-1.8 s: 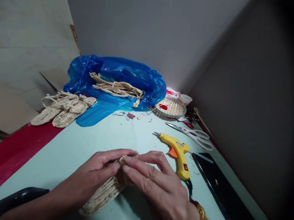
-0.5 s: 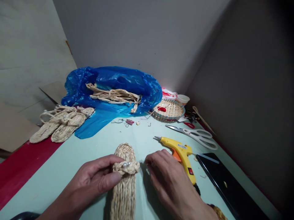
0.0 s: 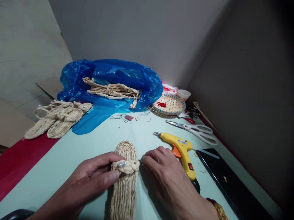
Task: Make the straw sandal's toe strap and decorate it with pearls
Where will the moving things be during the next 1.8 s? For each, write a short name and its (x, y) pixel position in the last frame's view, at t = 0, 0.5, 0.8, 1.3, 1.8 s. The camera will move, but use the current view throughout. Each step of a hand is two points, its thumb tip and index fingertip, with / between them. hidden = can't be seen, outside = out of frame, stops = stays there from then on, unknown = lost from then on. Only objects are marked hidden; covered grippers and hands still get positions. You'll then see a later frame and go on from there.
woven straw sandal with braided strap: (125, 182) (128, 188) (128, 189) (129, 190) (130, 190)
left hand: (124, 167)/(126, 162) (131, 177)/(133, 181) (130, 180)/(131, 181) (131, 180)/(133, 188) (132, 179)/(131, 185)
right hand: (151, 169)/(144, 172) (139, 179)/(133, 173) (138, 185)/(134, 181) (141, 178)/(136, 183) (144, 178)/(136, 175)

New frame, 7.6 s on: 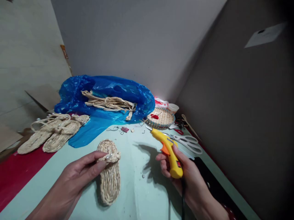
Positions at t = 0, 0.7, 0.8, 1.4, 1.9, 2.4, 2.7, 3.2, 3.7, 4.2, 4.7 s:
woven straw sandal with braided strap: (109, 171) (115, 187) (116, 188) (114, 184) (116, 186) (116, 186) (117, 187) (119, 185) (120, 185) (119, 186) (115, 186)
yellow hot glue gun: (168, 149) (162, 152) stops
small pearl bead: (143, 177) (143, 177) (143, 177) (131, 173) (128, 179) (129, 177) (128, 181) (125, 182) (126, 181) (124, 179) (118, 178)
left hand: (111, 157)/(107, 154) (113, 173)/(113, 170) (113, 171)/(112, 170) (115, 172)/(118, 173) (116, 174)/(119, 172) (117, 175)/(118, 173) (118, 178)/(119, 179) unknown
right hand: (169, 142)/(162, 152) (163, 167)/(164, 176) (152, 178)/(149, 185) (130, 174)/(127, 172) (129, 181)/(130, 180) (131, 184)/(129, 181) (131, 184)/(129, 182) (127, 185)/(128, 184) (130, 182)/(126, 186) (135, 183)/(131, 175) (145, 161)/(141, 155)

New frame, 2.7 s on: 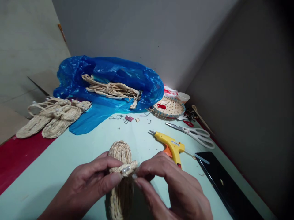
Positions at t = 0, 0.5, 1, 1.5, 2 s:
small pearl bead: (135, 176) (130, 177) (131, 174) (129, 171) (122, 170)
right hand: (137, 179)/(136, 178) (133, 180)/(135, 181) (137, 177)/(132, 182) (142, 178)/(138, 171) (153, 154)/(148, 147)

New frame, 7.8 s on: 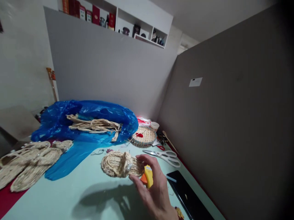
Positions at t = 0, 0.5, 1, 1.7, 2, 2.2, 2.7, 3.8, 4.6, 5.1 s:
woven straw sandal with braided strap: (123, 166) (119, 174) (112, 187) (110, 196) (108, 199) (107, 204) (107, 211) (66, 211) (104, 203) (107, 191)
right hand: (135, 172)/(140, 158) (126, 184)/(132, 170) (114, 198)/(116, 185) (110, 212)/(108, 203) (123, 190)/(122, 186) (129, 191)/(127, 180) (121, 200)/(115, 192) unknown

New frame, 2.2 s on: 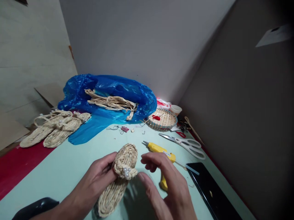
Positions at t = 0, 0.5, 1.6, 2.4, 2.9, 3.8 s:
woven straw sandal with braided strap: (119, 179) (118, 187) (80, 175) (116, 177) (119, 166) (115, 173)
left hand: (128, 164)/(131, 159) (133, 175)/(136, 174) (87, 161)/(89, 159) (115, 161)/(119, 155) (116, 170)/(113, 169) (125, 186)/(122, 177)
right hand: (143, 174)/(141, 162) (133, 182)/(127, 172) unknown

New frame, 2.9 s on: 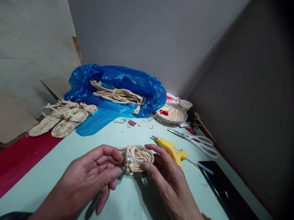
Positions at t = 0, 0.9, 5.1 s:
woven straw sandal with braided strap: (130, 160) (126, 167) (112, 150)
left hand: (128, 164)/(123, 163) (137, 181)/(132, 171) (124, 163)/(121, 158)
right hand: (145, 161)/(142, 150) (137, 177)/(133, 177) (138, 172)/(141, 166)

